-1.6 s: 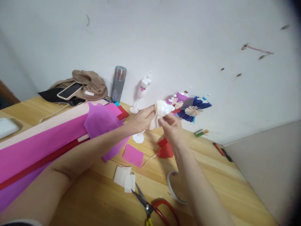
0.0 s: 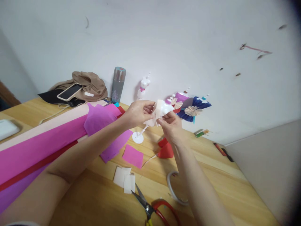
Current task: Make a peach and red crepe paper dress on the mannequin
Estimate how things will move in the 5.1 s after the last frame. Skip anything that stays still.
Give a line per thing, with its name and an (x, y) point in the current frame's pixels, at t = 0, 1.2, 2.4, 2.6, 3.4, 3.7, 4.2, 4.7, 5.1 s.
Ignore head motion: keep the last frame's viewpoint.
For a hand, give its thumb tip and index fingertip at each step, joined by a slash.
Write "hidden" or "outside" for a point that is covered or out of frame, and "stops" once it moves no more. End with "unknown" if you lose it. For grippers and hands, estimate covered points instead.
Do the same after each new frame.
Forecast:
left hand: (153, 117)/(160, 109) (159, 117)/(153, 115) (158, 116)/(150, 115) (158, 117)/(150, 116) (154, 117)/(151, 116) (155, 117)/(151, 117) (156, 117)/(153, 117) (154, 116)/(152, 114) (153, 121)/(157, 113)
right hand: (156, 119)/(158, 111) (155, 118)/(158, 111) (157, 121)/(159, 118) (156, 119)/(161, 120) (155, 119)/(162, 119) (156, 118)/(161, 118) (158, 116)/(161, 118) (160, 116)/(161, 117) (162, 116)/(162, 117)

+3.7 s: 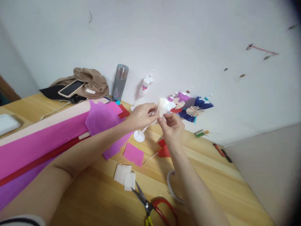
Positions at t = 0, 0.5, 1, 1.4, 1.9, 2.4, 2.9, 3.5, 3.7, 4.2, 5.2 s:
red crepe paper strip: (164, 149) (164, 149) (164, 149) (164, 149) (164, 149) (171, 154) (178, 184) (143, 188) (133, 183) (133, 178) (137, 166)
left hand: (157, 116)/(154, 116) (158, 116)/(155, 116) (156, 115)/(154, 112) (155, 119)/(159, 112) (166, 108)/(172, 101) (174, 156)/(172, 153) (174, 176)/(175, 176) (144, 178)/(136, 171) (133, 173)/(126, 164) (117, 164)/(110, 155) (120, 141)/(115, 140)
right hand: (158, 117)/(163, 117) (160, 115)/(163, 117) (163, 115)/(164, 116) (164, 115)/(164, 116) (178, 135)/(175, 130) (179, 141)/(171, 134) (209, 152)/(183, 137) (175, 189)/(164, 169) (170, 181)/(171, 177) (173, 173)/(178, 172) (174, 165)/(178, 160)

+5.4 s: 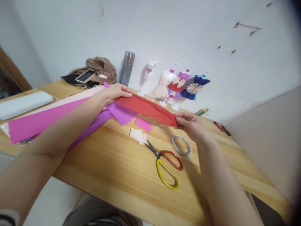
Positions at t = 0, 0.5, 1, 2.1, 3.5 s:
red crepe paper strip: (148, 109) (144, 108) (146, 110) (146, 132) (154, 119)
left hand: (133, 97)/(133, 95) (132, 93)/(131, 92) (131, 98)/(130, 97) (151, 132)/(149, 135) (157, 104)/(156, 108)
right hand: (173, 119)/(175, 117) (165, 122)/(169, 124) (166, 118)/(169, 117) (168, 115)/(170, 114) (157, 126)/(154, 127)

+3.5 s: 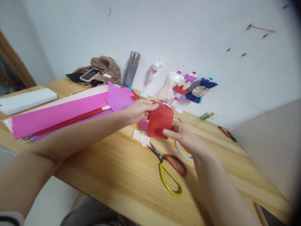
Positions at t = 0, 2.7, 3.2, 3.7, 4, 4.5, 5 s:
red crepe paper strip: (160, 121) (165, 123) (164, 122) (167, 123) (164, 127) (163, 133) (165, 134)
left hand: (163, 106)/(162, 109) (153, 115)/(150, 117) (150, 115)/(153, 111) unknown
right hand: (163, 128)/(159, 129) (191, 115)/(192, 118) (193, 117)/(194, 116) (193, 116)/(197, 118) (183, 122)/(183, 117) (182, 125)/(182, 126) (182, 121)/(185, 126)

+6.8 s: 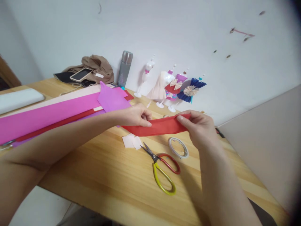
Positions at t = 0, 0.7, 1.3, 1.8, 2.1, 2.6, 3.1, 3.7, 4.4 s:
red crepe paper strip: (158, 127) (169, 119) (166, 118) (161, 118) (154, 117) (158, 121) (151, 124) (141, 108) (149, 122)
scissors with red and yellow handles: (155, 158) (155, 158) (155, 158) (155, 158) (155, 158) (155, 158) (155, 158) (155, 161) (174, 148)
left hand: (151, 127)/(147, 126) (143, 114)/(142, 112) (139, 111)/(141, 110) (137, 105)/(139, 104) (143, 101)/(147, 101) (154, 101)/(164, 99) (158, 124)/(160, 121) (145, 109)/(147, 105) (146, 131)/(151, 128)
right hand: (175, 116)/(178, 118) (196, 114)/(198, 115) (189, 117)/(196, 117) (185, 122)/(190, 125) (181, 118)/(178, 116) (161, 122)/(165, 123) (164, 115)/(166, 121) (162, 170)/(155, 157) (176, 161)/(166, 148)

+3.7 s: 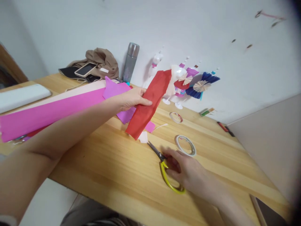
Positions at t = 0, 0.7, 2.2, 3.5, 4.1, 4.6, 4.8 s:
red crepe paper strip: (149, 104) (158, 119) (142, 128) (144, 134) (138, 102) (146, 87) (154, 99)
scissors with red and yellow handles: (163, 159) (185, 147) (176, 140) (174, 140) (160, 153) (151, 151) (151, 151)
left hand: (153, 106)/(156, 102) (155, 129)/(160, 126) (159, 128)/(156, 128) (163, 132)/(161, 136) (149, 89)/(152, 95) (141, 62)/(147, 63) (140, 78)/(145, 77)
right hand: (169, 168)/(162, 154) (187, 160)/(175, 147) (173, 146)/(169, 146) (173, 147)/(168, 146) (162, 157)/(152, 142) (156, 155)/(147, 137) (144, 126)/(145, 111)

